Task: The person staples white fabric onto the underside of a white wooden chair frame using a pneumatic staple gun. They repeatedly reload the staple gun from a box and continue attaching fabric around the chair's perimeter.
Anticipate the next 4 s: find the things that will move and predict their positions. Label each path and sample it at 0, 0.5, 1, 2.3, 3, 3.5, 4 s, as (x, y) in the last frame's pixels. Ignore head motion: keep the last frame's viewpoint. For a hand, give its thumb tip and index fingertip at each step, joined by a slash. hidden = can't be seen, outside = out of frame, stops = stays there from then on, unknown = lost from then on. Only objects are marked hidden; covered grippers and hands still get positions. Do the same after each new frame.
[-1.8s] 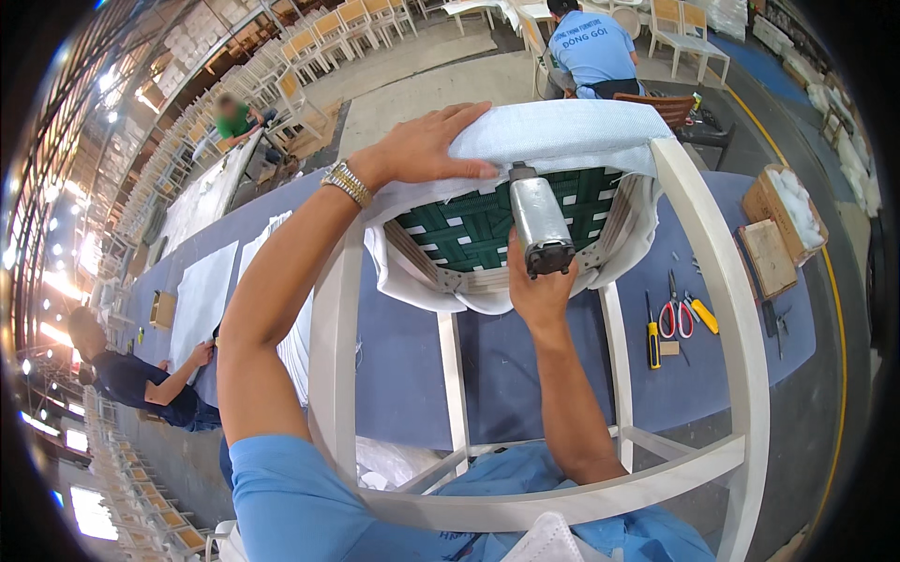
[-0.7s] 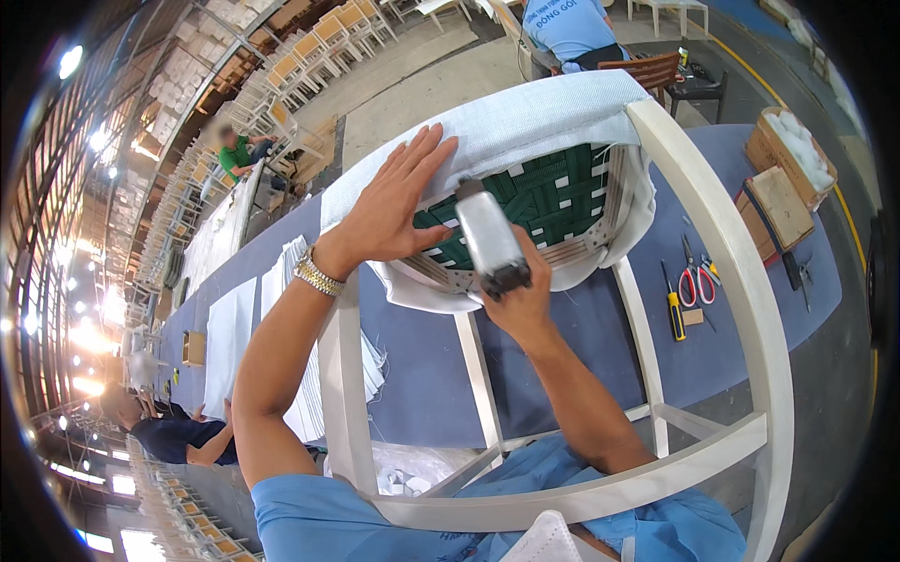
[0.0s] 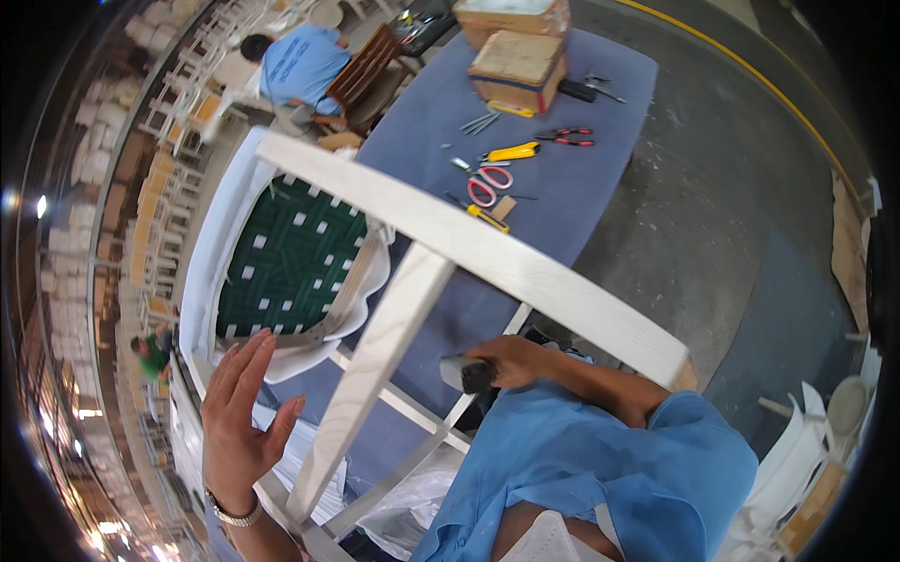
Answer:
pneumatic staple gun: (468, 374) (633, 369) (700, 281) (730, 85) (707, 100) (698, 85) (719, 87)
long strip of staples: hidden hidden hidden (499, 158) (499, 158) (539, 107) (587, 49)
left hand: (291, 404)/(266, 343) (357, 421)/(338, 354) (337, 402)/(307, 350) (676, 111)/(661, 113) (479, 167)/(469, 170) (508, 160)/(485, 155) (564, 61)/(558, 60)
right hand: (490, 384)/(467, 363) (646, 386)/(633, 353) (691, 301)/(695, 279) (756, 76)/(736, 62) (737, 78)/(718, 72) (721, 75)/(698, 71) (734, 86)/(707, 74)

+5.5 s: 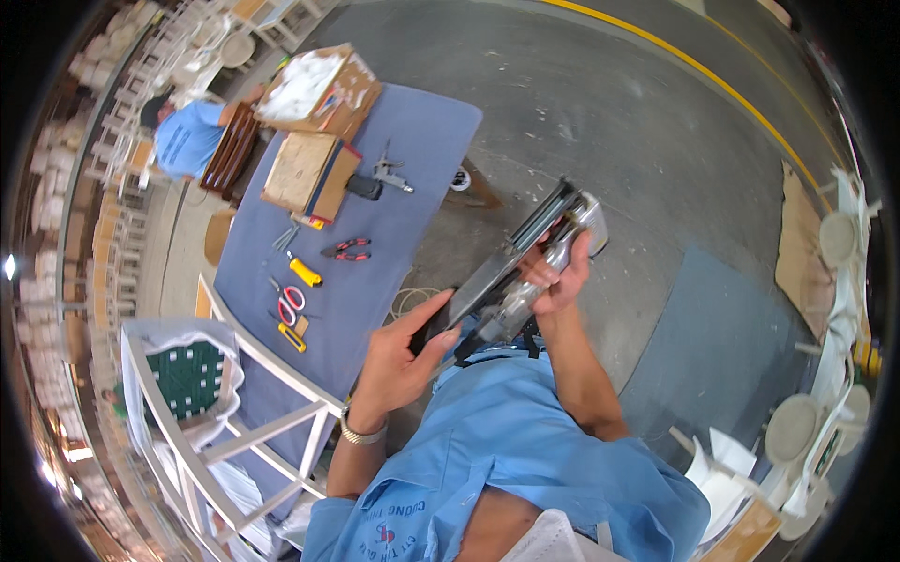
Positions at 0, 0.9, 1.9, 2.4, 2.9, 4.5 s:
pneumatic staple gun: (532, 264) (494, 251) (368, 124) (393, 214) (488, 387) (382, 396)
short strip of staples: (260, 265) (260, 265) (299, 147) hidden hidden hidden
left hand: (453, 334)/(444, 293) (275, 269)/(275, 269) (314, 165)/(298, 160) (391, 244)/(354, 236) (571, 432)/(537, 443) (426, 538)/(419, 525)
right hand: (592, 237)/(555, 219) (555, 188)/(526, 159) (393, 92)/(351, 107) (388, 173)/(369, 206) (447, 335)/(445, 372) (397, 403)/(381, 390)

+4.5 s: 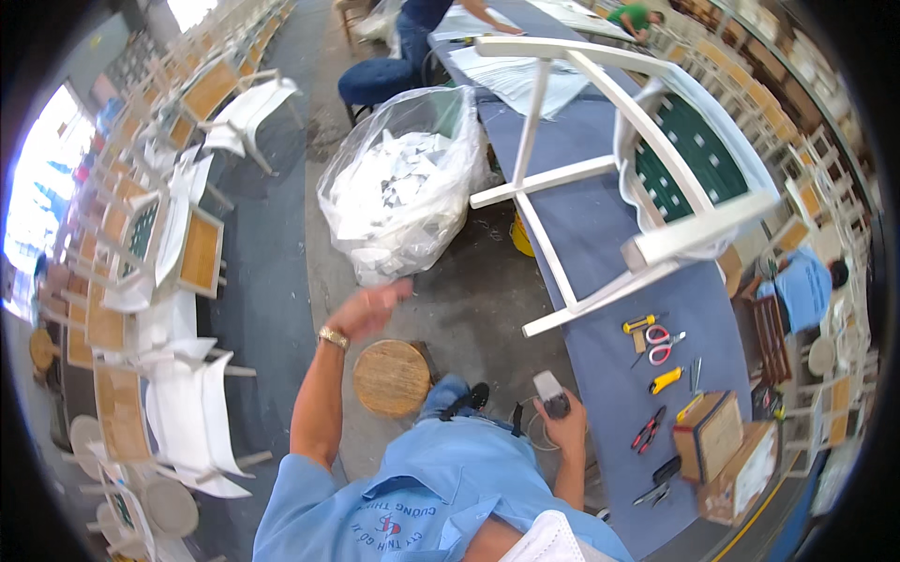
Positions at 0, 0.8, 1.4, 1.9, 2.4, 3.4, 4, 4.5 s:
pneumatic staple gun: (551, 393) (499, 275) (526, 259) (549, 283) (531, 244) (574, 198) (688, 171) (695, 148)
white wooden chair with fabric-covered seat: (647, 183) (647, 183) (647, 183) (656, 180) (651, 164) (657, 193) (662, 151) (662, 151)
left hand: (392, 314)/(406, 304) (465, 108)/(468, 102) (602, 23)/(615, 19) (610, 58)/(623, 76) (615, 64)/(622, 76) (746, 123)/(750, 144) (719, 129)/(740, 149) (702, 139)/(740, 140)
right hand: (536, 404)/(555, 394) (485, 276)/(506, 286) (509, 253)/(526, 262) (535, 272)/(547, 286) (516, 233)/(529, 253) (553, 196)/(584, 202) (677, 162)/(694, 171) (682, 137)/(695, 148)

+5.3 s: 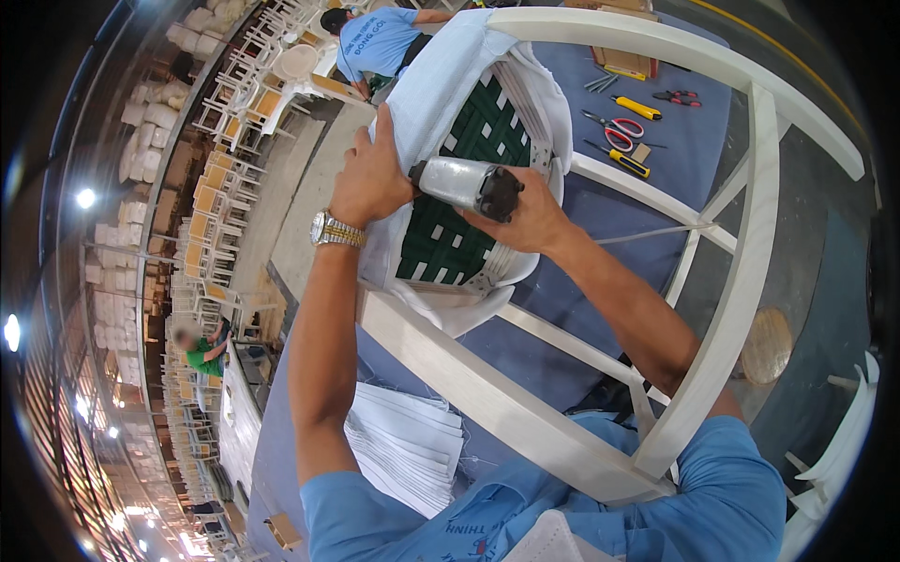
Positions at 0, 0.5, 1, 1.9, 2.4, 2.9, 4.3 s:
pneumatic staple gun: (467, 184) (498, 185) (463, 196) (457, 208) (481, 211) (454, 215) (453, 231)
left hand: (411, 182)/(380, 104) (358, 135)/(350, 115) (405, 190)/(368, 123) (404, 208)/(372, 122) (345, 152)/(334, 128) (398, 210)/(359, 138) (395, 225)/(355, 155)
right hand: (465, 214)/(470, 187) (477, 217)/(490, 178) (456, 229)/(461, 190) (455, 243)/(455, 201) (469, 244)/(475, 202) (452, 249)/(449, 205) (449, 255)/(444, 217)

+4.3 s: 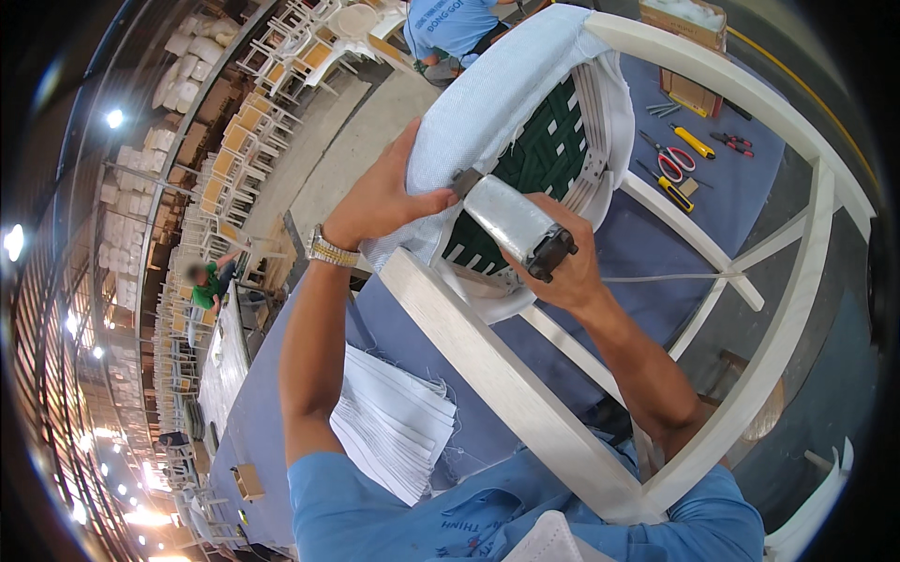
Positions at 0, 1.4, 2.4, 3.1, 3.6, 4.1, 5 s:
pneumatic staple gun: (513, 222) (527, 214) (523, 233) (631, 203) (577, 152) (551, 159) (543, 176)
left hand: (450, 202)/(419, 119) (410, 157)/(416, 148) (436, 202)/(423, 112) (430, 53)/(448, 42) (502, 71)/(477, 50) (512, 88)/(480, 53) (514, 90)/(480, 52)
right hand: (503, 245)/(508, 205) (504, 244)/(514, 209) (505, 265)/(512, 224) (600, 225)/(610, 201) (559, 178)/(574, 141) (539, 189)/(550, 150) (540, 204)/(555, 155)

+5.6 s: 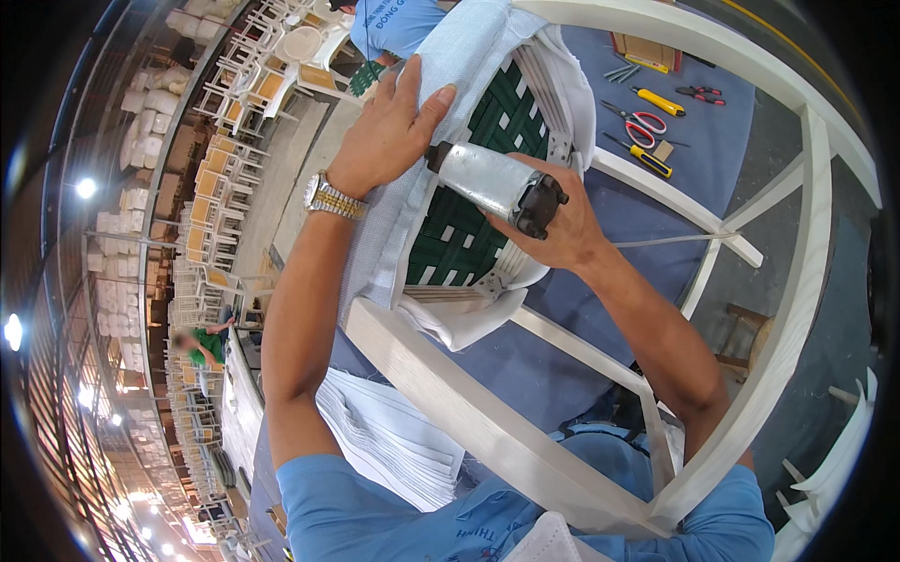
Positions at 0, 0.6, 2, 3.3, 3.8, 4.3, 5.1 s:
pneumatic staple gun: (495, 184) (497, 183) (492, 196) (553, 199) (501, 228) (478, 247) (483, 259)
left hand: (446, 97)/(405, 62) (454, 107)/(419, 66) (421, 193)/(388, 100) (322, 137)/(359, 113) (398, 144)/(384, 109) (413, 160)/(373, 116) (400, 171)/(373, 133)
right hand: (498, 216)/(498, 160) (492, 219)/(493, 166) (489, 234)/(488, 185) (521, 225)/(525, 195) (486, 255)/(483, 215) (469, 274)/(465, 236) (473, 286)/(469, 247)

